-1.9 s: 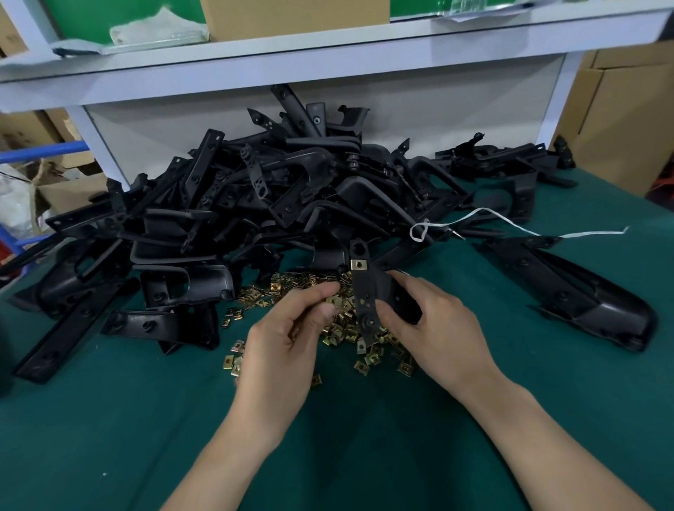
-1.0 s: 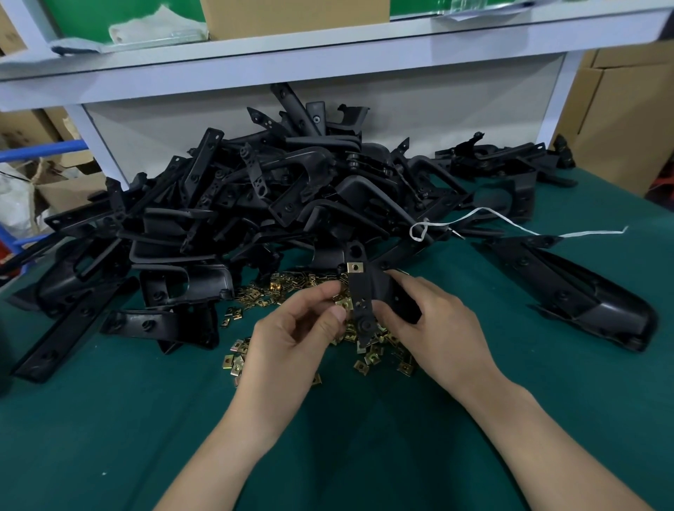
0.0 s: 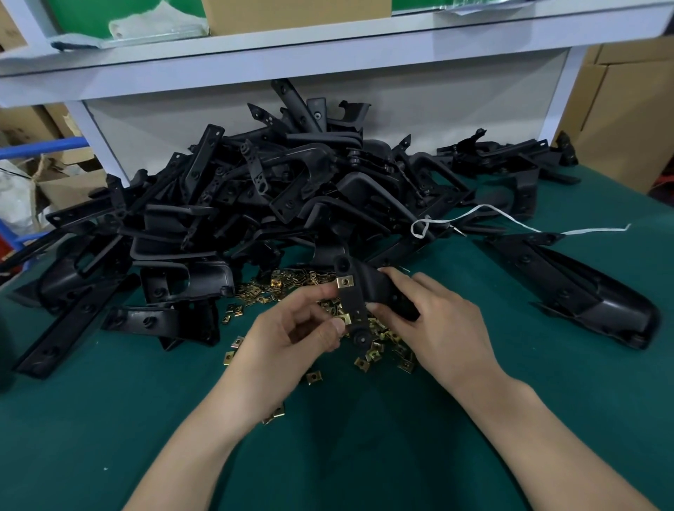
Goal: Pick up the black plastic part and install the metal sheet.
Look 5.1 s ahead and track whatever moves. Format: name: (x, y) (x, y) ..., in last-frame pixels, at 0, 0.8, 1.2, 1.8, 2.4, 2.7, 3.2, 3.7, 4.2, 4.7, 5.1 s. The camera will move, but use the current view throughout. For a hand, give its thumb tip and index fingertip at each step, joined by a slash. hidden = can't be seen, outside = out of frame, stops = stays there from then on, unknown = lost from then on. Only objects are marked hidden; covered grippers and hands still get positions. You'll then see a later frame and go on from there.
black plastic bracket with brass clip: (366, 291) (367, 287) (368, 289) (345, 289) (341, 290) (341, 291) (343, 291) (348, 289) (349, 289) (354, 287) (356, 285)
small brass metal clip: (343, 319) (346, 307) (349, 310) (323, 312) (320, 314) (322, 314) (324, 314) (331, 305) (331, 303) (336, 300) (337, 299)
left hand: (340, 323)/(342, 290) (335, 306)/(367, 304) (339, 308)/(367, 304) (359, 308)/(344, 294) (345, 306)/(342, 327) (345, 305)/(344, 323) (345, 306)/(341, 322) (355, 312)/(341, 321) (350, 309)/(334, 334) (305, 290)/(336, 314) (330, 295)/(342, 313)
right hand: (370, 304)/(380, 272) (367, 300)/(378, 267) (368, 301)/(378, 268) (357, 309)/(362, 277) (349, 309)/(356, 280) (349, 310)/(356, 279) (351, 310)/(355, 279) (355, 308)/(358, 278) (353, 304)/(360, 276) (351, 304)/(363, 274) (354, 304)/(364, 271)

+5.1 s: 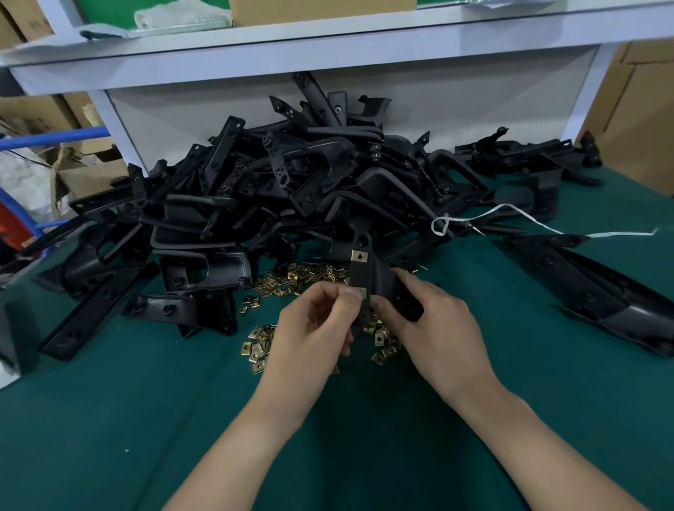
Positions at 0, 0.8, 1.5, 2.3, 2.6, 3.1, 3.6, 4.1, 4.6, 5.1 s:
left hand: (352, 289)/(364, 307) (346, 289)/(365, 308) (339, 288)/(363, 306) (317, 282)/(341, 280) (318, 283)/(341, 281) (322, 284)/(349, 285) (320, 284)/(347, 286) (339, 283)/(355, 314) (353, 290)/(360, 315) (355, 290)/(359, 317)

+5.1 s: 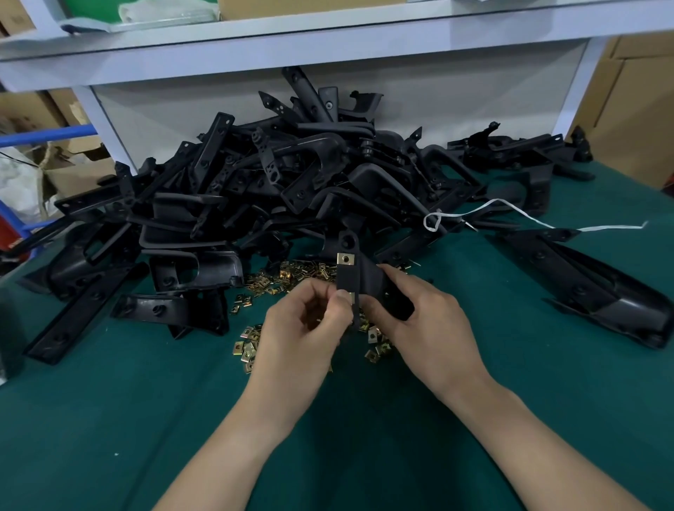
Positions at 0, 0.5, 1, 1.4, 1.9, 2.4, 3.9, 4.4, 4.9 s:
black plastic bracket with brass clip: (364, 280) (366, 280) (364, 281) (363, 281) (360, 284) (359, 287) (395, 302) outside hidden
small brass metal clip: (349, 298) (348, 295) (345, 297) (344, 297) (342, 301) (340, 304) (371, 319) (673, 406) hidden
left hand: (346, 287)/(351, 315) (314, 283)/(353, 302) (330, 292)/(358, 301) (330, 294)/(359, 310) (331, 293)/(363, 317) (326, 296)/(365, 311) (342, 331)/(354, 326) outside unknown
right hand: (360, 298)/(369, 265) (364, 297)/(371, 263) (361, 297)/(369, 263) (360, 299)/(372, 264) (362, 301)/(364, 269) (361, 302)/(363, 270) (397, 319)/(402, 277) outside unknown

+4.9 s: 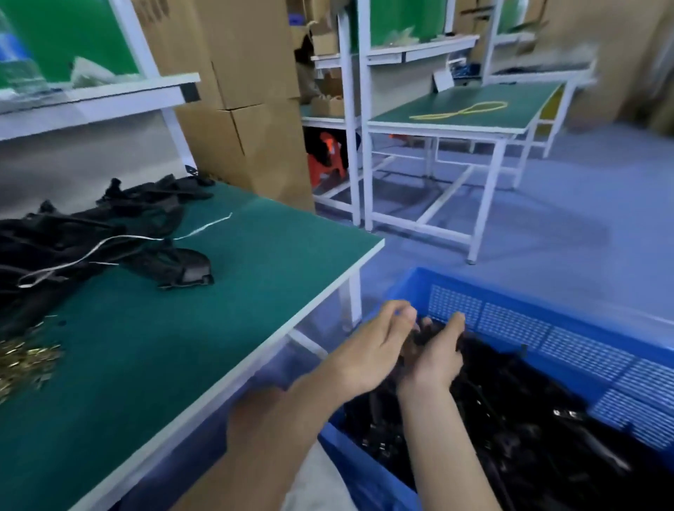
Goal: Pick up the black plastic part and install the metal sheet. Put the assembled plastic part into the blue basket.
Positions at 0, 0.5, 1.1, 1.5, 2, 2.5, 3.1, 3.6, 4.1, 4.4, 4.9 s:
pile of brass metal clips: (21, 363) (21, 363) (21, 363) outside outside outside outside stops
left hand: (410, 308)/(417, 311) (325, 294)/(345, 298) outside outside outside outside outside outside outside outside outside
right hand: (455, 314)/(434, 320) (351, 293)/(350, 286) (19, 371)/(25, 344) outside outside outside outside outside outside outside outside

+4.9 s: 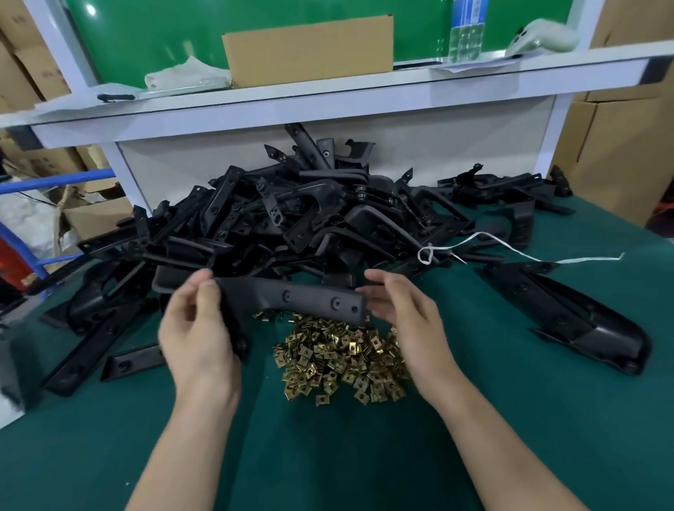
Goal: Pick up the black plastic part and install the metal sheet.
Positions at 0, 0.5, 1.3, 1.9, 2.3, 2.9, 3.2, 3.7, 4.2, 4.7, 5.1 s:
black plastic bracket: (258, 300) (409, 370) (400, 319) (402, 341) (407, 349) (399, 369) (402, 371) (403, 360) (405, 326) (428, 325) (409, 344)
small brass metal clip: hidden hidden hidden hidden hidden (368, 320) (342, 330) (359, 324) (362, 319) (370, 319) (369, 322)
pile of brass metal clips: (335, 356) (335, 356) (340, 336) (333, 334) (330, 332) (317, 334) stops
left hand: (209, 282)/(212, 272) (341, 313)/(355, 309) (371, 351)/(354, 317) (348, 337)/(348, 327) (350, 340)/(352, 329) (359, 323)/(361, 320) (353, 330)/(347, 327) (358, 329)/(358, 328) (362, 324)/(371, 310) (361, 326)/(371, 303) (362, 321)/(374, 331)
right hand: (387, 277)/(364, 271) (376, 340)/(355, 316) (417, 296)/(384, 284) (381, 306)/(392, 309) (397, 300)/(372, 324) (400, 353)/(370, 313) (396, 368)/(375, 332) (396, 376)/(382, 311) (393, 333)/(406, 276) (410, 320)/(414, 294) (390, 345)/(391, 309)

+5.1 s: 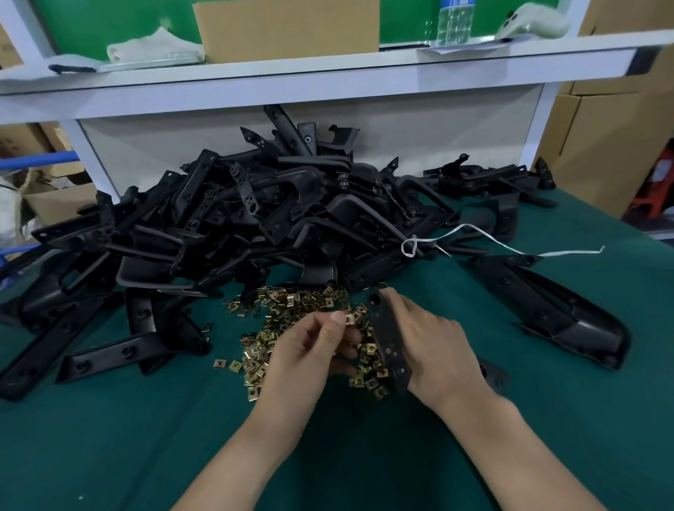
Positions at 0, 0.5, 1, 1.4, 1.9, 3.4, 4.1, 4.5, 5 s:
black plastic bracket: (391, 340) (380, 348) (391, 337) (386, 342) (379, 345) (378, 346) (373, 352) stops
small brass metal clip: (350, 318) (352, 320) (356, 320) (359, 320) (355, 319) (356, 323) (358, 326) stops
left hand: (341, 317)/(355, 327) (345, 316)/(365, 329) (348, 316)/(359, 335) (351, 317)/(360, 336) (350, 317)/(366, 334) (349, 320)/(356, 341) (352, 324)/(356, 344) (352, 322)/(366, 338) (357, 329)/(373, 341)
right hand: (372, 341)/(373, 303) (371, 349)/(369, 312) (379, 344)/(380, 304) (374, 343)/(373, 308) (361, 345)/(366, 311) (359, 346)/(364, 314) (355, 354)/(358, 318) (351, 350)/(359, 317) (359, 358)/(359, 321)

